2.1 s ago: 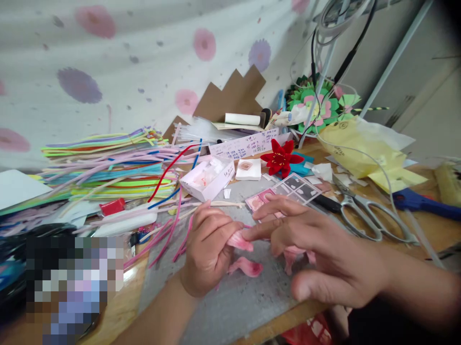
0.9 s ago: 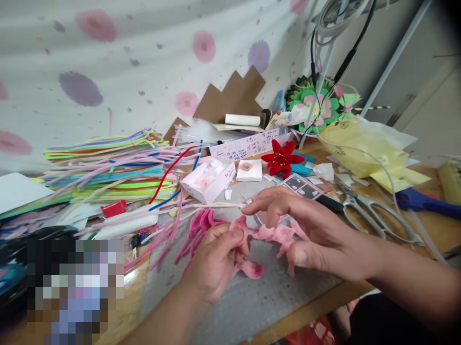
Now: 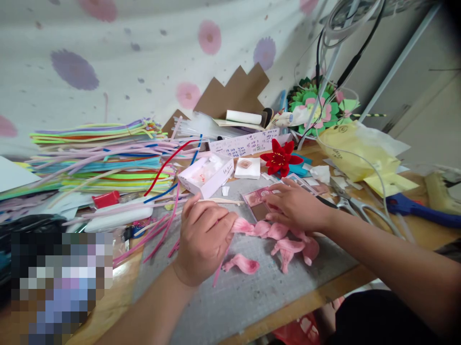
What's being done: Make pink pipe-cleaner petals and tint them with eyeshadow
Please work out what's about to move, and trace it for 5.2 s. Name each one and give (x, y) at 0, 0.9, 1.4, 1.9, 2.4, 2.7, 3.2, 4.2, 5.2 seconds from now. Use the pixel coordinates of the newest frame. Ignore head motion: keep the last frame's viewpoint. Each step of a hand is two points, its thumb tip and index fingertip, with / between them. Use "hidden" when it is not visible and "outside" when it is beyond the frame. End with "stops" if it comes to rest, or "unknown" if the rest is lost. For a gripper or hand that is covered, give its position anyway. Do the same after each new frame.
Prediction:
pink pipe-cleaner petal: (242, 226) (241, 227) (239, 226) (240, 228) (241, 224) (241, 223) (239, 227) (239, 235) (236, 237)
left hand: (232, 224)/(239, 221) (233, 223)/(240, 220) (234, 224)/(241, 223) (233, 224)/(241, 223) (231, 222)/(239, 220) (231, 221)/(238, 221) (234, 223)/(239, 221) (234, 231)/(242, 224) (240, 236)/(247, 230)
right hand: (266, 217)/(269, 208) (302, 298)/(287, 256) (287, 299)/(276, 258) (284, 298)/(270, 255) (275, 206)/(279, 202) (270, 210)/(276, 205) (293, 288)/(286, 255) (281, 285)/(276, 254) (285, 334)/(265, 278)

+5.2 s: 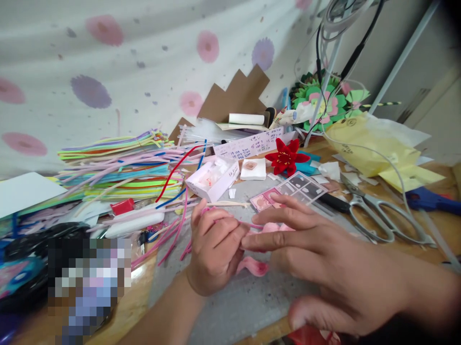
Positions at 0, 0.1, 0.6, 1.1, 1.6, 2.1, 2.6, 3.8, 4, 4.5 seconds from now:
pink pipe-cleaner petal: (243, 240) (248, 240) (251, 237) (249, 235) (249, 236) (249, 236) (249, 232) (238, 218) (238, 218) (243, 219)
left hand: (247, 239)/(254, 232) (246, 237)/(253, 231) (244, 235)/(252, 228) (241, 232)/(250, 228) (246, 235)/(253, 229) (245, 234)/(252, 228) (244, 231)/(249, 237) (242, 220)/(243, 239) (243, 222)/(243, 243) (248, 222)/(250, 241)
right hand: (295, 337)/(273, 280) (296, 339)/(274, 283) (278, 211)/(280, 206) (276, 217)/(276, 207) (292, 321)/(284, 275) (291, 330)/(278, 277) (295, 280)/(289, 255) (265, 275)/(255, 239) (265, 274)/(256, 239) (272, 254)/(267, 228)

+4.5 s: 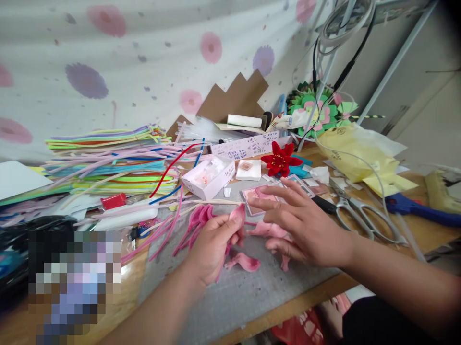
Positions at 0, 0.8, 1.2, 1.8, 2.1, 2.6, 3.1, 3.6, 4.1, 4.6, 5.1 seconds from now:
pink pipe-cleaner petal: (237, 216) (237, 214) (235, 213) (238, 214) (252, 236) (250, 251) stops
pink pipe-cleaner petal: (261, 229) (261, 229) (261, 229) (261, 229) (261, 229) (261, 229) (263, 227) (249, 221) (248, 217) (249, 217) (245, 220)
left hand: (242, 217)/(243, 236) (243, 222)/(241, 234) (236, 217)/(239, 233) (239, 221)/(240, 238) (253, 243)/(249, 258) (255, 233)/(250, 238) (259, 227)/(257, 228) (249, 219)/(246, 226) (250, 215)/(243, 225) (251, 211)/(249, 220) (252, 215)/(248, 224)
right hand: (264, 247)/(260, 224) (273, 208)/(269, 198) (261, 206)/(266, 200) (260, 258)/(253, 236) (287, 216)/(286, 201) (331, 211)/(329, 196) (299, 200)/(292, 196) (268, 204)/(269, 203) (268, 204)/(269, 202) (276, 246)/(273, 232) (272, 266)/(265, 244)

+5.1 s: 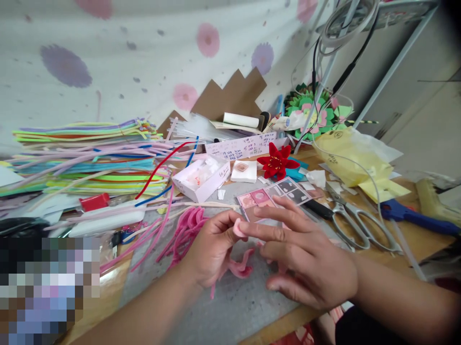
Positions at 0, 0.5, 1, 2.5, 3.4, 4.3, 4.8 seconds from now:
pink pipe-cleaner petal: (240, 229) (243, 237) (237, 219) (237, 224) stops
left hand: (247, 224)/(243, 233) (252, 237)/(245, 240) (241, 216)/(239, 229) (237, 224)/(231, 237) (239, 218)/(230, 234) stops
right hand: (269, 285)/(261, 258) (270, 299)/(260, 263) (274, 204)/(273, 200) (262, 254)/(259, 247) (262, 214)/(264, 207) (255, 259)/(254, 244) (266, 209)/(263, 202)

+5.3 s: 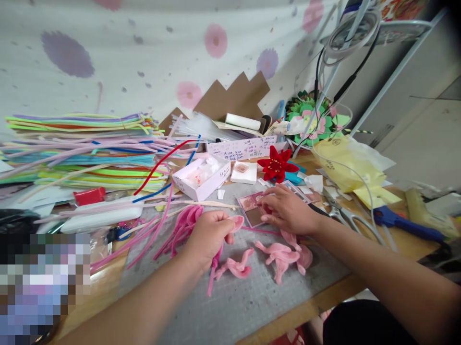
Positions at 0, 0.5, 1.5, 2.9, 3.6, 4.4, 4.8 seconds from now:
left hand: (240, 219)/(230, 234) (241, 219)/(232, 233) (238, 225)/(231, 235) (240, 225)/(231, 236) stops
right hand: (261, 218)/(262, 208) (262, 243)/(259, 225) (257, 261)/(252, 242) (262, 222)/(264, 211) (261, 266)/(259, 246) (266, 220)/(266, 211) (260, 218)/(263, 209)

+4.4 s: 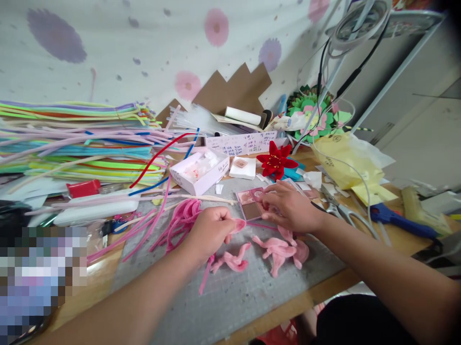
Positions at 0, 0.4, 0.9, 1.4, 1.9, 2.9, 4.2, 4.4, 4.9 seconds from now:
right hand: (263, 216)/(264, 206) (257, 213)/(260, 205) (259, 220)/(259, 212) (257, 254)/(254, 236) (255, 263)/(248, 245) (259, 210)/(260, 200) (254, 247)/(250, 229) (267, 206)/(265, 198) (258, 229)/(255, 213)

